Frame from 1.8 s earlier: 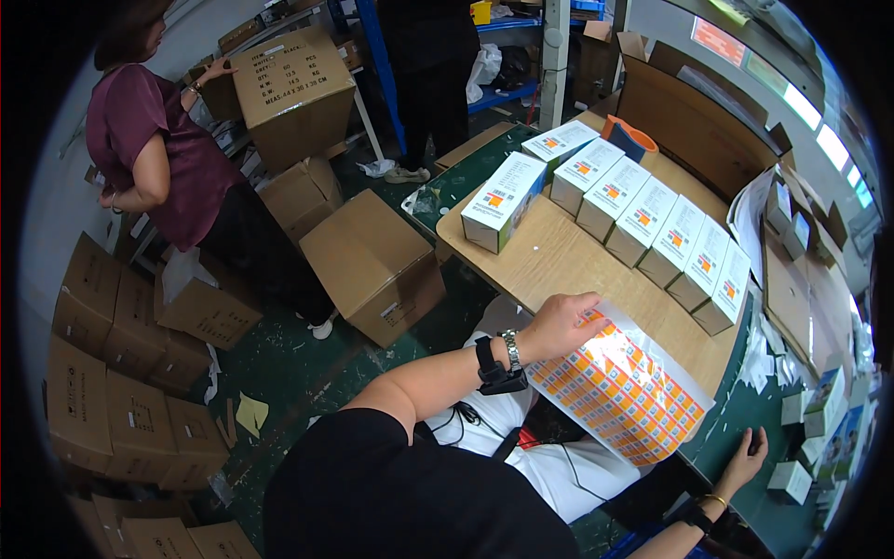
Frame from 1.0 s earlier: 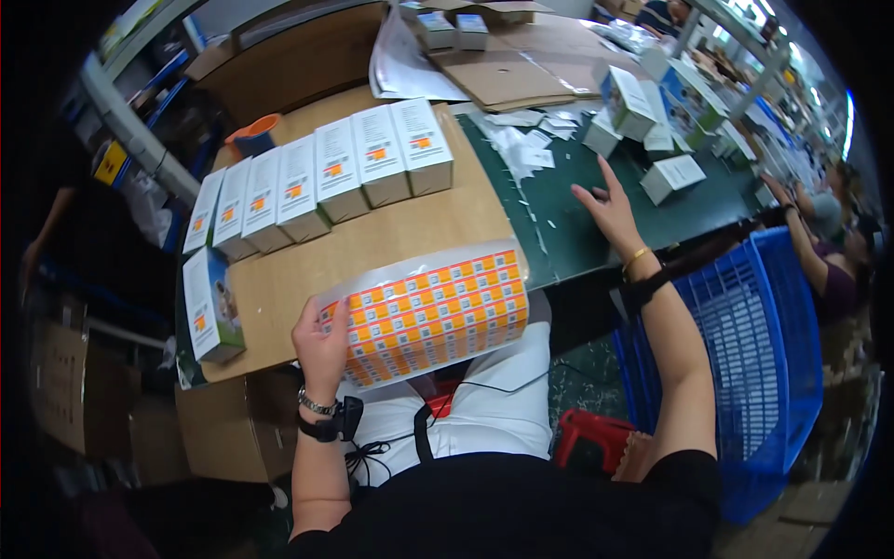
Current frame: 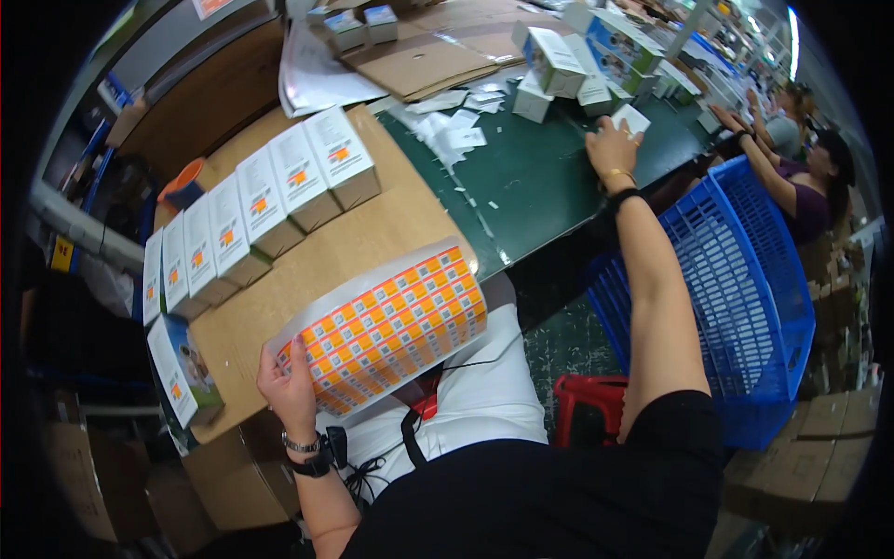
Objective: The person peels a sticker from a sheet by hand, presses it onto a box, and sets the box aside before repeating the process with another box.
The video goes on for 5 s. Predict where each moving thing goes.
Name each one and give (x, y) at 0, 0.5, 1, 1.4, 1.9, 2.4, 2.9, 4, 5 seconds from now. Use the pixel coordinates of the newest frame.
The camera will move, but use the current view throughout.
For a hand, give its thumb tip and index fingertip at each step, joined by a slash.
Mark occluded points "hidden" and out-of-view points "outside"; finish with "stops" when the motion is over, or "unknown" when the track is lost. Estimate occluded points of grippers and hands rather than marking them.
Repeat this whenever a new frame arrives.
sheet of orange stickers: (387, 330) (386, 361) (379, 403) (373, 419) (363, 411) (367, 400) (402, 413) (404, 420) (404, 397)
white product box with blue-green side: (626, 126) (511, 208) (344, 298) stops
left hand: (298, 338)/(295, 333) (323, 351)/(320, 347) (330, 387)/(332, 389) (354, 405)/(350, 401) (290, 421)/(287, 414) (266, 398)/(257, 387) (391, 410)/(382, 392) (382, 399)/(379, 369) (378, 364)/(374, 360)
right hand: (590, 131)/(600, 123) (524, 238)/(530, 212) (416, 332)/(400, 318) (408, 383)/(398, 371) (440, 342)/(438, 325) (453, 334)/(450, 317) (422, 393)/(411, 371) (426, 388)/(413, 382) (419, 370)/(413, 360)

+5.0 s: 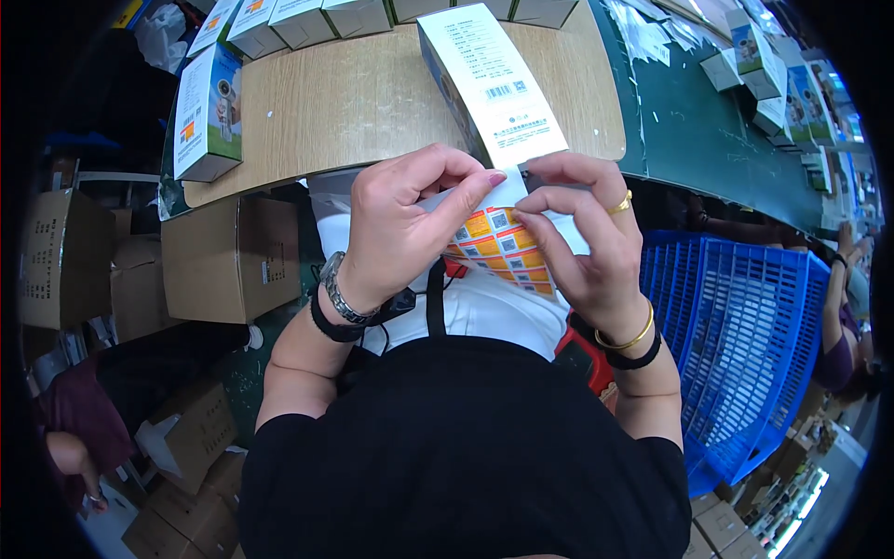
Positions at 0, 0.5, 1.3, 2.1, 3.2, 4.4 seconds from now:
sheet of orange stickers: (496, 238) (492, 243) (488, 265) (483, 244) hidden (483, 226)
small orange QR sticker: hidden hidden (509, 250) (546, 144) (503, 123) (505, 121)
left hand: (488, 183)/(483, 177) (500, 191)/(500, 175) (508, 201)/(513, 165) (493, 183)/(505, 153) unknown
right hand: (528, 217)/(535, 201) (531, 237)/(526, 214) (527, 252)/(525, 243) (557, 138)/(558, 127) (501, 118)/(511, 112) (497, 114)/(501, 52)

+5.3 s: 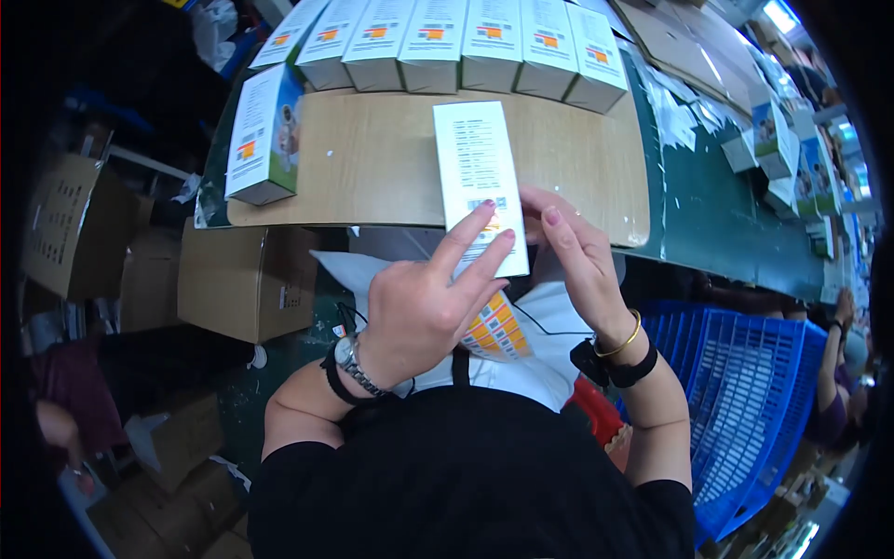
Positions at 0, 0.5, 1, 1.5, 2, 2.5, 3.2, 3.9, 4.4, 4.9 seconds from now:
sheet of orange stickers: (482, 321) (359, 247) (457, 289) (467, 266) (463, 270) (465, 261) stops
white product box with blue-green side: (479, 186) (305, 117) (327, 119) stops
small orange QR sticker: (489, 221) (291, 137) (300, 130) stops
left hand: (484, 286)/(503, 241) (303, 182)/(305, 144) (402, 208)/(410, 161) (454, 185)/(460, 157) (447, 183)/(453, 162) stops
right hand: (545, 212)/(519, 193) (479, 237)/(473, 209) (563, 217)/(563, 194) (572, 209)/(578, 202) (567, 209)/(573, 210) stops

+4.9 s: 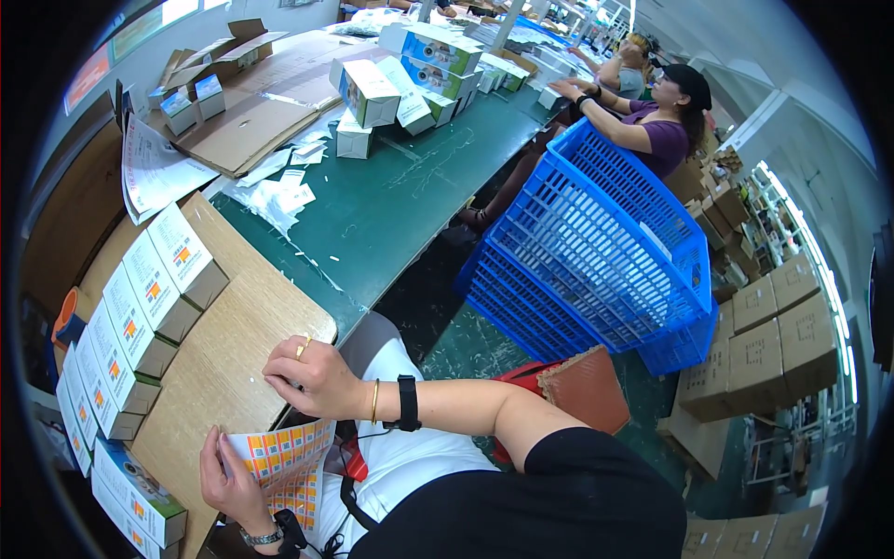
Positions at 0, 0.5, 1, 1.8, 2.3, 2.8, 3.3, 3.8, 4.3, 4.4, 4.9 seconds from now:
sheet of orange stickers: (285, 470) (285, 470) (284, 470) (285, 468) (285, 467) (285, 468) (286, 467) (325, 475) (336, 482) (331, 487) (335, 443)
white product box with blue-green side: hidden (450, 157) (450, 157) (450, 157) (450, 157) (451, 148) (429, 194) (297, 304) (248, 362) stops
right hand: (274, 378)/(275, 375) (274, 379)/(275, 376) (274, 379)/(277, 376) (277, 380)/(277, 376) (379, 225)/(389, 191) (420, 167)/(442, 144) (424, 218)/(448, 187) (324, 351)/(329, 285) (304, 440)/(274, 388) (318, 471)/(279, 419) (336, 432)/(309, 381)

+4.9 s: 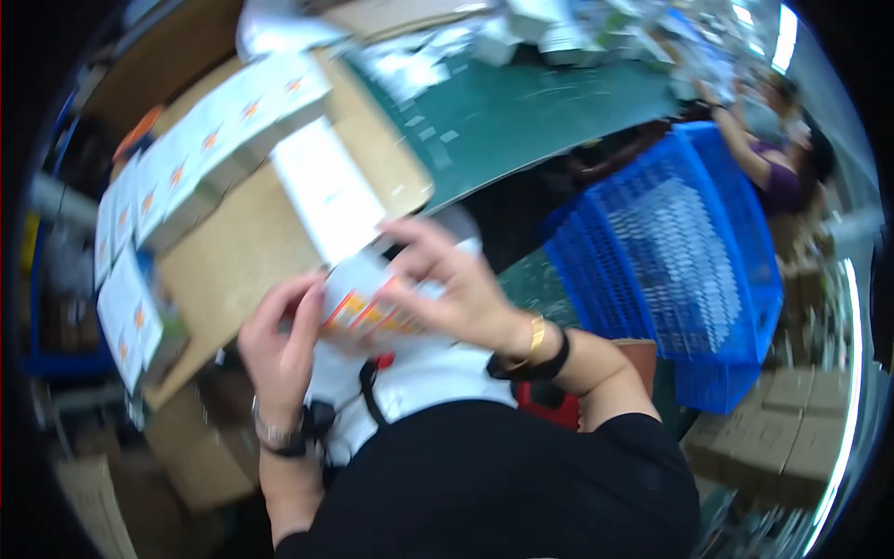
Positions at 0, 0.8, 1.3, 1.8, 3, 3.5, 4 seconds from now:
sheet of orange stickers: (380, 305) (368, 322) (364, 329) (384, 320) (375, 284) (375, 279) (374, 276)
small orange QR sticker: hidden (359, 311) (361, 312) (371, 244) (343, 217) stops
left hand: (312, 294)/(314, 279) (334, 305)/(327, 266) (337, 302)/(324, 254) (337, 294)/(330, 281) (353, 287)/(347, 271) stops
right hand: (386, 293)/(380, 231) (386, 299)/(368, 286) (384, 301)/(366, 292) (384, 252)/(389, 234) (347, 206)/(348, 201) (346, 206)/(347, 201) (344, 218)/(348, 202)

